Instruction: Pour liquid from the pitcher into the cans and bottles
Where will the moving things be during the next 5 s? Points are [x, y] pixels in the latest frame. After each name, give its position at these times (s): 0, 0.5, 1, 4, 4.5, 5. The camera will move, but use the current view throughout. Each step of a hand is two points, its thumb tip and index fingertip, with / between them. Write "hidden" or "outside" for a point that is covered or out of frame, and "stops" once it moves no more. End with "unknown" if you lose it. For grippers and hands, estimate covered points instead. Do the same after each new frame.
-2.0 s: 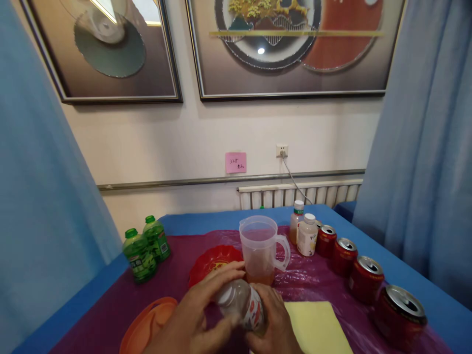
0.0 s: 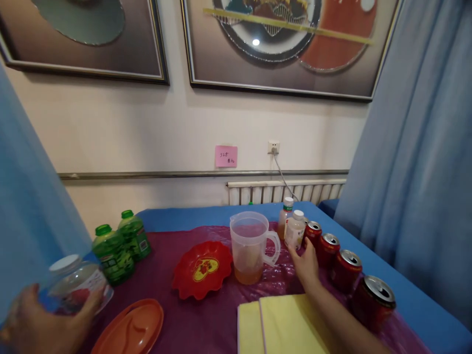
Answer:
bottle with white and yellow label: [295, 231] [294, 229] [284, 283] [244, 224] [248, 221] [270, 205]
white cap of yellow-label bottle: [299, 213] [298, 215] [287, 244] hidden hidden hidden
right hand: [290, 244]/[302, 237] [285, 235]/[299, 237] [285, 306]/[279, 269] [246, 220]/[243, 225] [252, 217]/[243, 218] [276, 221]/[276, 201]

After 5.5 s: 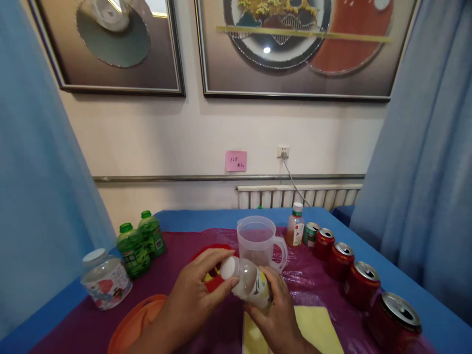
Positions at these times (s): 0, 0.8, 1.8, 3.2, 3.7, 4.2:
bottle with white and yellow label: [250, 282] [250, 287] [248, 307] [74, 311] stops
clear bottle with green neck band: [295, 226] [295, 226] [295, 226] [295, 226] [292, 221] [304, 270]
white cap of yellow-label bottle: [229, 268] [228, 279] [238, 280] [61, 282] stops
white cap of green-band bottle: [298, 206] [298, 206] [298, 206] [298, 206] [296, 207] [305, 225]
left hand: [234, 276]/[236, 254] [234, 284]/[234, 272] [248, 295]/[247, 249] unknown
right hand: [251, 301]/[260, 270] [259, 298]/[266, 272] [244, 341]/[249, 291] [295, 242]/[307, 234] [288, 228]/[300, 228] [309, 272]/[306, 253]

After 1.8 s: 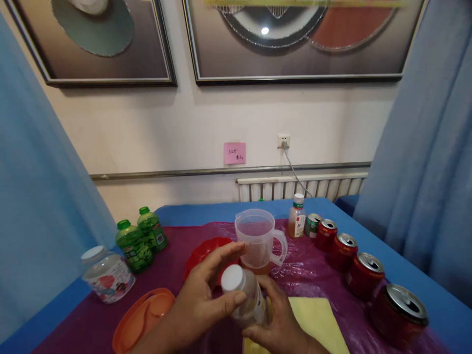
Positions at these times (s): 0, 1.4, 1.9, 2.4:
bottle with white and yellow label: [247, 300] [76, 306] stops
clear bottle with green neck band: [296, 217] [296, 217] [293, 214] [302, 266]
white cap of yellow-label bottle: [232, 278] [60, 280] stops
white cap of green-band bottle: [299, 198] [299, 198] [297, 199] [304, 219]
right hand: [242, 335]/[247, 285] [295, 234]/[307, 226] [289, 220]/[301, 220] [308, 266]/[306, 246]

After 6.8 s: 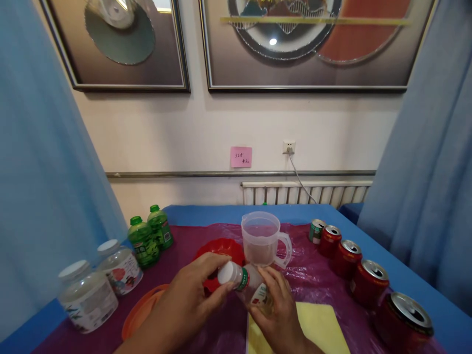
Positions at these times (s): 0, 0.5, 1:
clear bottle with green neck band: [253, 285] [260, 318] [253, 335]
white cap of green-band bottle: [228, 274] [241, 302] [242, 293]
left hand: [230, 283]/[236, 264] [255, 315]/[270, 296] [252, 311]/[243, 279]
right hand: [257, 301]/[259, 270] [247, 331]/[250, 290] outside/[241, 304]

